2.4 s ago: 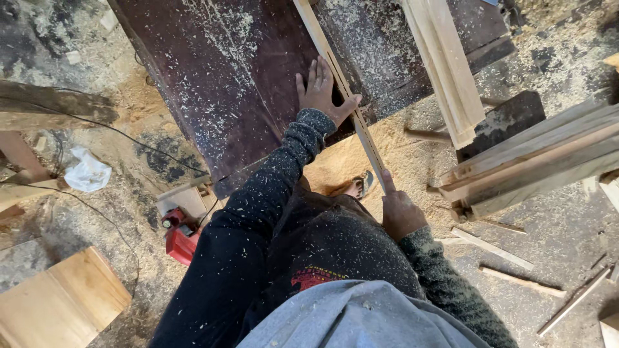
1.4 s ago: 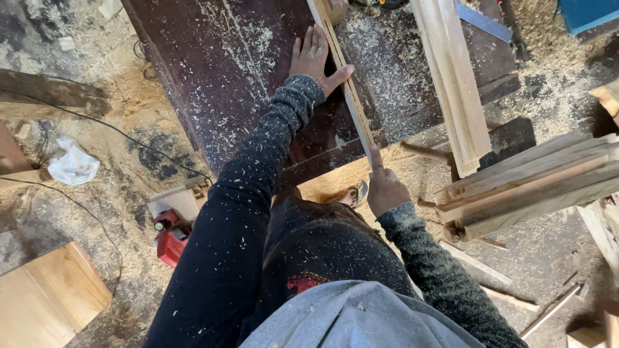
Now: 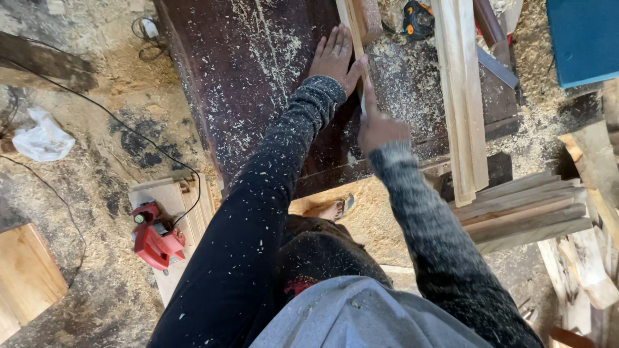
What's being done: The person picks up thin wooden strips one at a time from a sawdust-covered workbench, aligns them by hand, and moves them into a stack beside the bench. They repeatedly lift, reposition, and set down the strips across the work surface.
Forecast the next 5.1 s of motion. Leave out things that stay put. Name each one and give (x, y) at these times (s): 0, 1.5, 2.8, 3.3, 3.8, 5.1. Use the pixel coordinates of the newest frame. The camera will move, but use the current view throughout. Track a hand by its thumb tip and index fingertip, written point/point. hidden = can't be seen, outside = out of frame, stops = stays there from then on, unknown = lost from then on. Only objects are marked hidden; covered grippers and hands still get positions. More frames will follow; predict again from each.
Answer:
thin tan wooden strip: (355, 41) (388, 212) (375, 154) (334, 187) (311, 181) (363, 141)
thin flat wooden strip: hidden hidden (445, 163) (467, 155) hidden (481, 124)
left hand: (364, 58)/(346, 27) (388, 192)/(386, 185) (378, 166)/(388, 151) (290, 131)/(329, 149) (270, 130)/(311, 149) (372, 148)/(359, 110)
right hand: (364, 113)/(374, 82) (407, 341)/(400, 321) (451, 245)/(446, 241) (480, 157)/(480, 156) unknown

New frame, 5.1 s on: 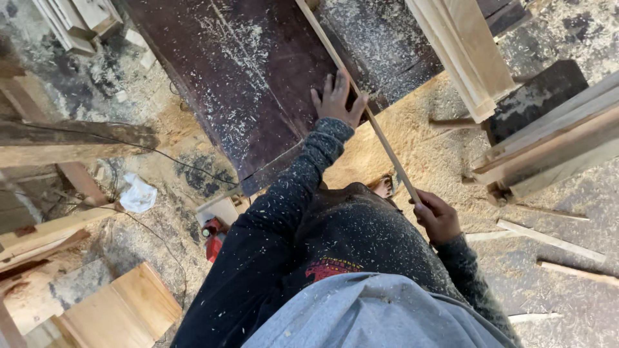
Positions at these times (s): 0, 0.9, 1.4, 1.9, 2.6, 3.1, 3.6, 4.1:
thin tan wooden strip: (356, 94) (341, 63) (335, 46) (318, 24) (342, 53) outside (368, 80) (358, 68)
left hand: (367, 97)/(343, 67) (347, 56)/(321, 28) (337, 36)/(313, 13) (328, 33)/(312, 13) (341, 45)/(334, 24) (558, 133)/(566, 127) (384, 85)/(346, 70) (379, 81)/(343, 54)
right hand: (417, 205)/(413, 192) (397, 162)/(399, 143) (391, 142)/(381, 114) (365, 98)/(350, 69) (390, 134)/(378, 113) (499, 205)/(514, 181) (414, 191)/(414, 161) (411, 175)/(409, 148)

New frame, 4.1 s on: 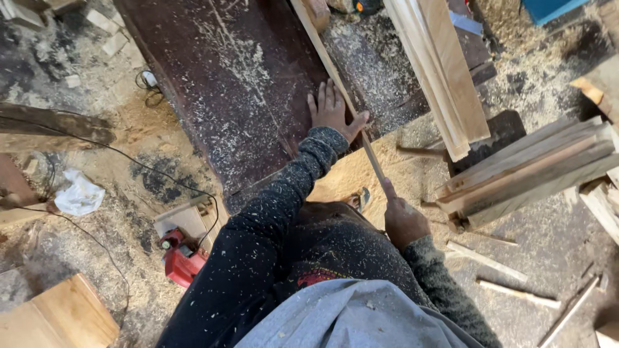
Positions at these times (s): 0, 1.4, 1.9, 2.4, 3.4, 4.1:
thin tan wooden strip: (343, 95) (297, 2) (361, 132) (439, 86) (448, 89) (448, 89)
pale wooden strip: hidden hidden hidden hidden (504, 210) (525, 203)
left hand: (368, 114)/(336, 83) (317, 55)/(292, 37) (314, 53)/(295, 38) (334, 64)/(321, 48) (307, 108)/(294, 101) (325, 101)/(321, 93)
right hand: (390, 204)/(389, 178) (323, 69)/(321, 43) (411, 225)/(409, 203) (445, 192)/(467, 180) (474, 211)/(493, 224) (482, 265)/(466, 244)

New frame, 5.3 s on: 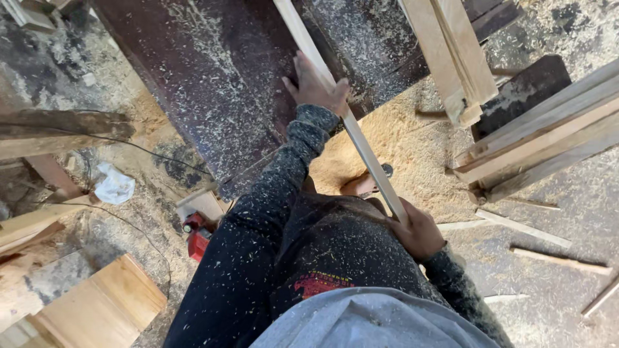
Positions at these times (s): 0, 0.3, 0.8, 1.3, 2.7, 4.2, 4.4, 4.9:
pale wooden strip: (339, 102) (335, 90) (324, 68) (323, 52) (311, 9) outside outside (229, 106)
left hand: (344, 82)/(295, 51) (337, 62)/(285, 32) (327, 42)/(276, 12) (314, 34)/(283, 3) outside outside (274, 14)/outside (259, 133)/(246, 97)
right hand: (388, 219)/(392, 195) (381, 197)/(387, 175) (377, 174)/(382, 157) (383, 177)/(390, 144) (339, 85)/(349, 47) (321, 2)/outside outside (365, 160)/(349, 149)

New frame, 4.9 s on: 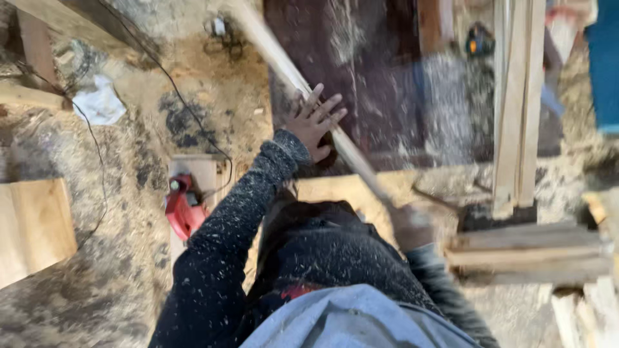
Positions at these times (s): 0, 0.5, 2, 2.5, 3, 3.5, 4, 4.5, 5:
pale wooden strip: (314, 104) (491, 124) (406, 124) (411, 102) (416, 85) (413, 57) (413, 164) (394, 164) (398, 123)
thin whitish wooden strip: hidden hidden hidden hidden hidden hidden hidden (556, 160) (568, 139)
left hand: (327, 141)/(340, 106) (466, 163)/(446, 113) (418, 125)/(400, 90) (418, 87)/(398, 54) (427, 73)/(402, 43) (419, 102)/(407, 85) (427, 207)/(410, 200) (408, 202)/(404, 193) (418, 174)/(403, 148)
right hand: (399, 209)/(390, 193) (498, 211)/(495, 194) (406, 240)/(419, 216) (410, 199)/(429, 178) (410, 174)/(426, 147) (414, 111)/(421, 100) (424, 279)/(432, 266) (504, 243)/(505, 241) (416, 250)/(425, 224)

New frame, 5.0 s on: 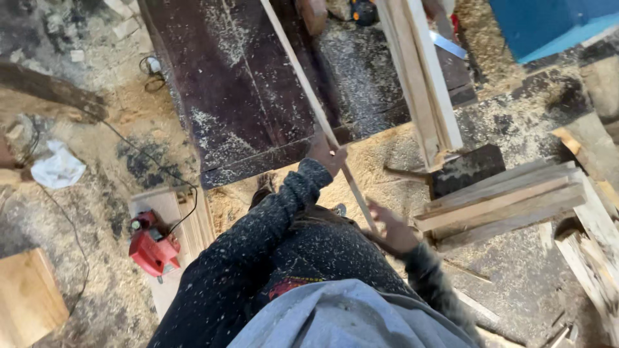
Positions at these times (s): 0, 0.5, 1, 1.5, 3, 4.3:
pale wooden strip: (314, 106) (337, 121) (328, 107) (325, 88) (315, 36) outside
left hand: (346, 149)/(328, 129) (356, 150)/(329, 112) (345, 126)/(319, 88) (337, 99)/(312, 65) (327, 42)/(310, 25) (299, 70)/(295, 53)
right hand: (368, 224)/(371, 197) (364, 227)/(373, 199) (356, 200)/(362, 175) (349, 174)/(356, 151) (336, 111)/(344, 81) outside

